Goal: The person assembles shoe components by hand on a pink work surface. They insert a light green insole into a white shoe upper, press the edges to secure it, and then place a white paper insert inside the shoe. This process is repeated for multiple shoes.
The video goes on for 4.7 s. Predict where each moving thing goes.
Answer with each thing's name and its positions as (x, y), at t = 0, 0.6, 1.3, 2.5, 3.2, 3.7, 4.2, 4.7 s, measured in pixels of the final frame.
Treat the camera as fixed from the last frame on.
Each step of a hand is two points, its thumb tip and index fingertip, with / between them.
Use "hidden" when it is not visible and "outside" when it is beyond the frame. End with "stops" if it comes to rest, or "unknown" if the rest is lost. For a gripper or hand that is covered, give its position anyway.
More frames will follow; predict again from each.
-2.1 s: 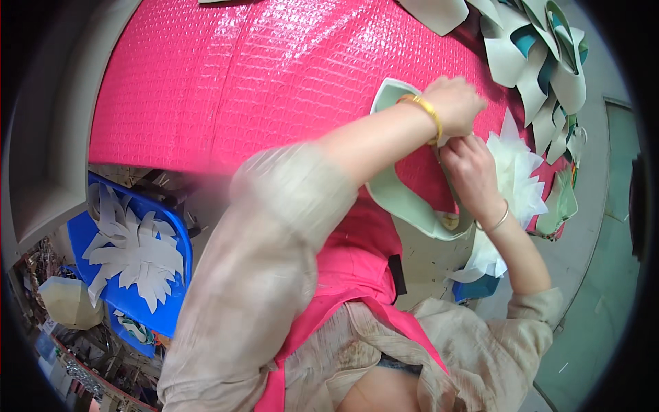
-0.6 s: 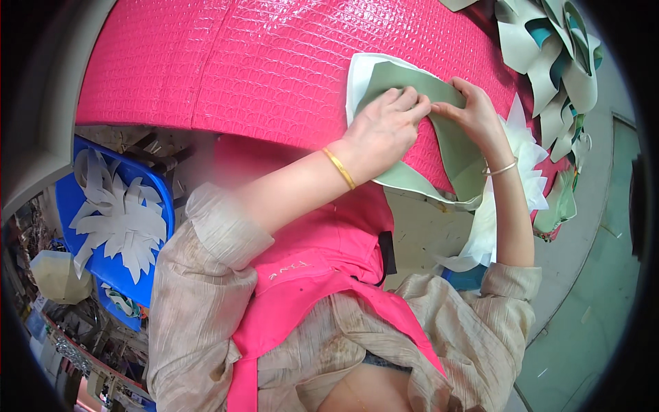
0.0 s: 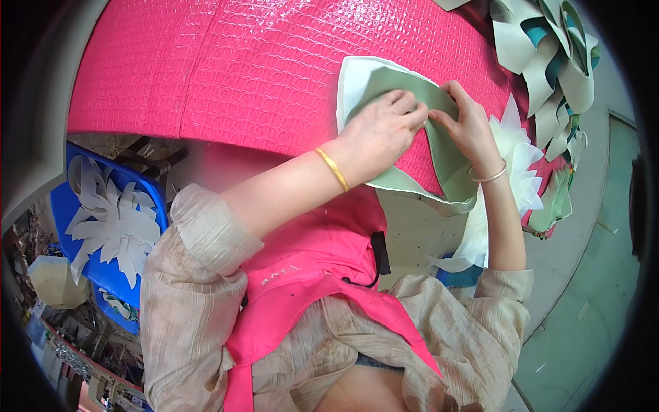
light green shoe upper: (427, 113) (425, 152) (425, 151) (473, 84) (365, 47) (355, 44) (367, 74) (426, 87)
left hand: (408, 141)/(424, 118) (407, 144)/(422, 136) (400, 147)/(424, 133) (424, 31)/outside outside/(361, 13) outside outside/(377, 10) (409, 109)/(386, 119)
right hand: (435, 113)/(443, 91) (436, 185)/(443, 147) (427, 190)/(431, 148) (482, 139)/(475, 103) (374, 83)/(399, 101) (353, 58)/(366, 82) (351, 220)/(363, 190) (471, 69)/(455, 61)

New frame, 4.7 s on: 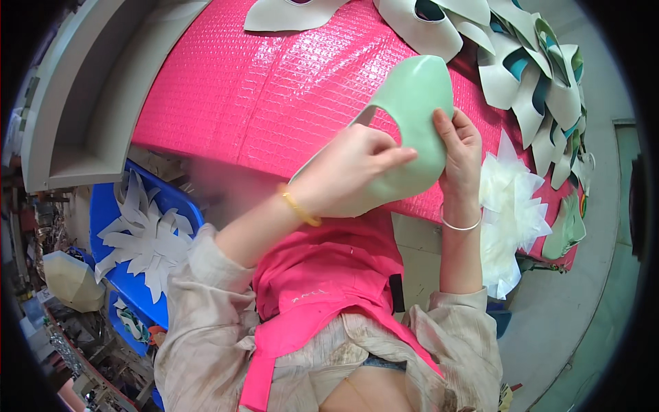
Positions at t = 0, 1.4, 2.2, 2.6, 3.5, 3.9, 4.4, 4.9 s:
light green shoe upper: (412, 129) (346, 125) (315, 126) (320, 145) (341, 132) (351, 137) (341, 131) (372, 110)
left hand: (400, 145)/(387, 156) (365, 189)/(374, 164) (379, 180)/(359, 175) (390, 227)/(374, 219) (310, 178)/(323, 158) (329, 174)/(339, 157) (359, 169)/(365, 158) (357, 51)/(345, 32)
right hand: (442, 109)/(431, 106) (413, 188)/(398, 160) (379, 101)/(387, 64) (344, 106)/(332, 78) (365, 186)/(354, 157) (401, 100)/(389, 83) (379, 108)/(366, 91) (438, 78)/(421, 76)

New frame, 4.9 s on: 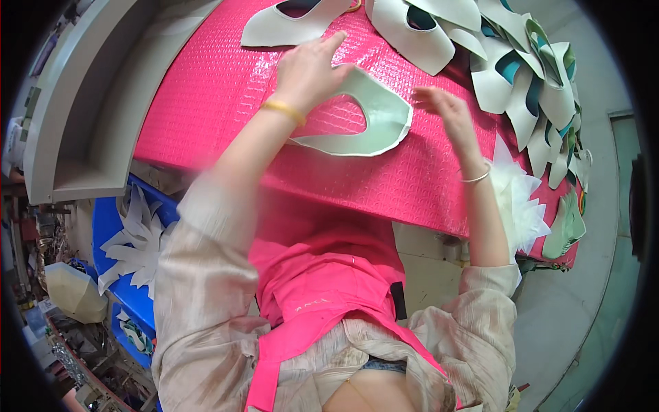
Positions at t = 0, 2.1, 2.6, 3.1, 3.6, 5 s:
light green shoe upper: (366, 124) (410, 134) (380, 166) (460, 156) (583, 207) (387, 153)
left hand: (349, 66)/(336, 48) (366, 112)/(356, 92) (371, 79)/(378, 90) (328, 136)/(335, 117) (304, 179)/(304, 142) (350, 179)/(352, 169)
right hand: (429, 88)/(413, 86) (403, 179)/(427, 124) (462, 212)/(468, 178) (496, 244)/(497, 234) (575, 215)/(578, 212) (406, 216)/(395, 191)

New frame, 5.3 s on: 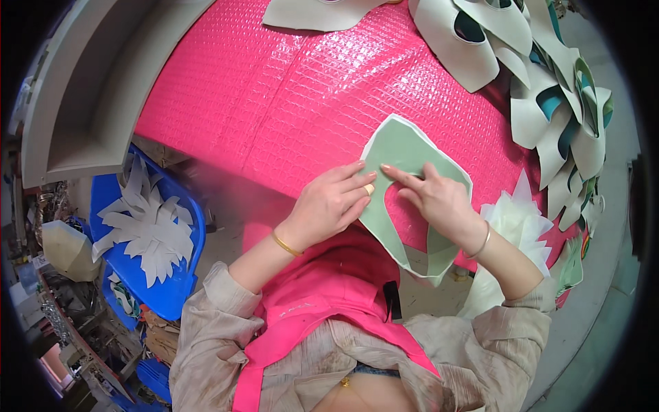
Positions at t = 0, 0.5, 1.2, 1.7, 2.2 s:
light green shoe upper: (407, 170) (416, 172) (579, 255) (567, 250) hidden
left hand: (366, 197)/(369, 187) (371, 192)/(374, 183) (333, 199)/(344, 165) (342, 204)/(353, 179) (180, 226)/(177, 216)
right hand: (406, 195)/(390, 167) (413, 276)/(409, 239) (572, 255)/(569, 262) (573, 240)/(568, 243) (523, 135)/(513, 114)

